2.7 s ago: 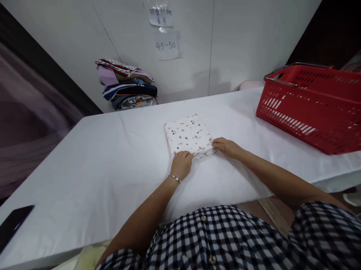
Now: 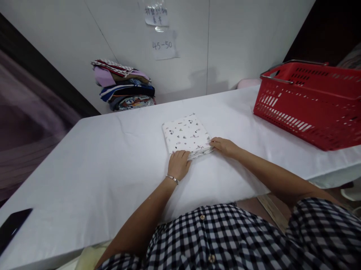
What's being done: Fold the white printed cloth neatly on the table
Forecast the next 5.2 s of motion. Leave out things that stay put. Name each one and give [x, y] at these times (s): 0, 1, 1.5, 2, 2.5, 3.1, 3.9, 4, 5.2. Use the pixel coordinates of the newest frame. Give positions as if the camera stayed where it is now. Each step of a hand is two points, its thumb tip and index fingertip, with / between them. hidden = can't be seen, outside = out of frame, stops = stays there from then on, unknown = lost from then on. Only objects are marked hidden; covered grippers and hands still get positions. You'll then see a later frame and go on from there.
left hand: [189, 160]/[190, 154] [186, 155]/[187, 152] [181, 161]/[185, 155] [178, 163]/[182, 157] [178, 163]/[182, 157] [178, 163]/[182, 157] [177, 163]/[182, 157] [177, 163]/[181, 157] [175, 165]/[175, 160]

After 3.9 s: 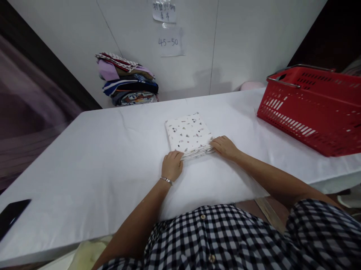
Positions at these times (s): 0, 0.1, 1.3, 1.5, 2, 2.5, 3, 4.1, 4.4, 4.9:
left hand: [179, 161]/[184, 155] [179, 161]/[184, 155] [177, 163]/[178, 158] [176, 162]/[177, 159] [175, 163]/[176, 160] [184, 158]/[187, 155] [187, 159]/[190, 154] [187, 148]/[185, 140] [187, 149]/[185, 141] [193, 158]/[192, 147]
right hand: [215, 147]/[210, 145] [215, 146]/[210, 145] [215, 149]/[209, 146] [215, 149]/[210, 146] [215, 150]/[210, 148] [216, 151]/[210, 148] [202, 160]/[195, 151] [188, 140]/[188, 132] [194, 130]/[195, 123] [196, 128]/[196, 123]

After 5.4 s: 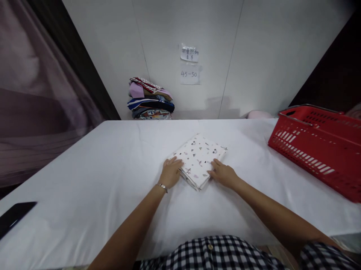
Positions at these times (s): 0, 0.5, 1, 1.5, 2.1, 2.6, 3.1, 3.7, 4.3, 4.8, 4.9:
left hand: [177, 170]/[185, 164] [205, 189]/[206, 175] [188, 182]/[192, 173] [187, 175]/[188, 170] [193, 169]/[193, 170] [194, 172]/[193, 172] [195, 172]/[194, 170] [193, 172]/[194, 171] [178, 173]/[179, 176] [175, 166]/[172, 168] [175, 167]/[172, 170]
right hand: [209, 170]/[210, 163] [209, 158]/[209, 151] [219, 153]/[218, 150] [222, 166]/[218, 162] [216, 164]/[212, 164] [216, 167]/[212, 166] stops

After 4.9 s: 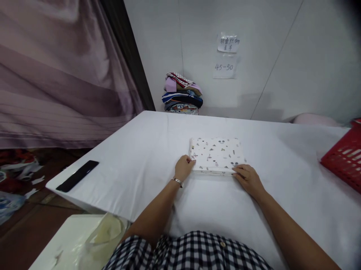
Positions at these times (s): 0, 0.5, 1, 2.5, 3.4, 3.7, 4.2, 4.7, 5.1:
white printed folded cloth: [217, 155] [217, 156] [217, 156] [218, 155] [216, 155] [218, 158] [226, 157] [228, 155] [227, 154]
left hand: [194, 161]/[191, 163] [195, 151]/[191, 153] [193, 152]/[191, 156] [200, 154]/[197, 148] [193, 154]/[194, 148] [195, 159]/[195, 152] [197, 162]/[197, 154] [199, 167]/[203, 157] [202, 167]/[205, 160]
right hand: [235, 174]/[231, 170] [235, 174]/[231, 170] [235, 174]/[232, 170] [246, 157]/[245, 157] [241, 162]/[245, 159] [245, 162]/[248, 157] [254, 158]/[257, 153] [245, 148]/[253, 143] [240, 167]/[235, 163]

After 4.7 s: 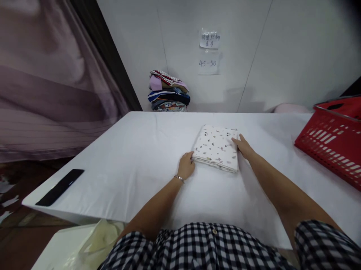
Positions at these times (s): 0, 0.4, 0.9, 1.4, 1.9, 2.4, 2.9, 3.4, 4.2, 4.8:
left hand: [190, 162]/[193, 152] [193, 161]/[195, 154] [193, 161]/[194, 157] [193, 161]/[195, 157] [195, 161]/[197, 157] [199, 160]/[201, 157] [200, 160]/[201, 157] [203, 162]/[204, 157] [202, 161]/[202, 159] [196, 161]/[197, 159]
right hand: [231, 139]/[239, 134] [227, 157]/[224, 154] [212, 163]/[208, 160] [213, 163]/[210, 162] [213, 163]/[210, 162] [213, 163]/[210, 161] [213, 162]/[211, 160] [213, 163]/[211, 161] [232, 166]/[229, 165] [233, 167]/[231, 165]

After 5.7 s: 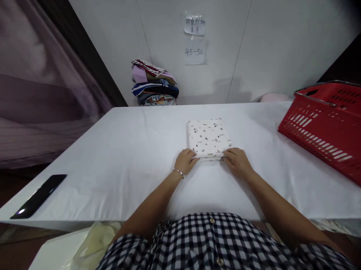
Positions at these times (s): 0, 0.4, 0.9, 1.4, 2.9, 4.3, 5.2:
white printed folded cloth: [208, 138] [209, 138] [210, 138] [209, 140] [216, 143] [213, 144] [210, 149]
left hand: [198, 158]/[197, 156] [200, 158]/[200, 157] [200, 158]/[199, 158] [201, 161]/[201, 159] [194, 146]/[189, 142] [192, 133]/[189, 132] [190, 147]/[178, 141]
right hand: [226, 158]/[222, 153] [216, 156]/[213, 155] [210, 159]/[206, 157] [221, 159]/[215, 158] [226, 158]/[220, 153] [228, 141]/[228, 136] [230, 138]/[229, 132]

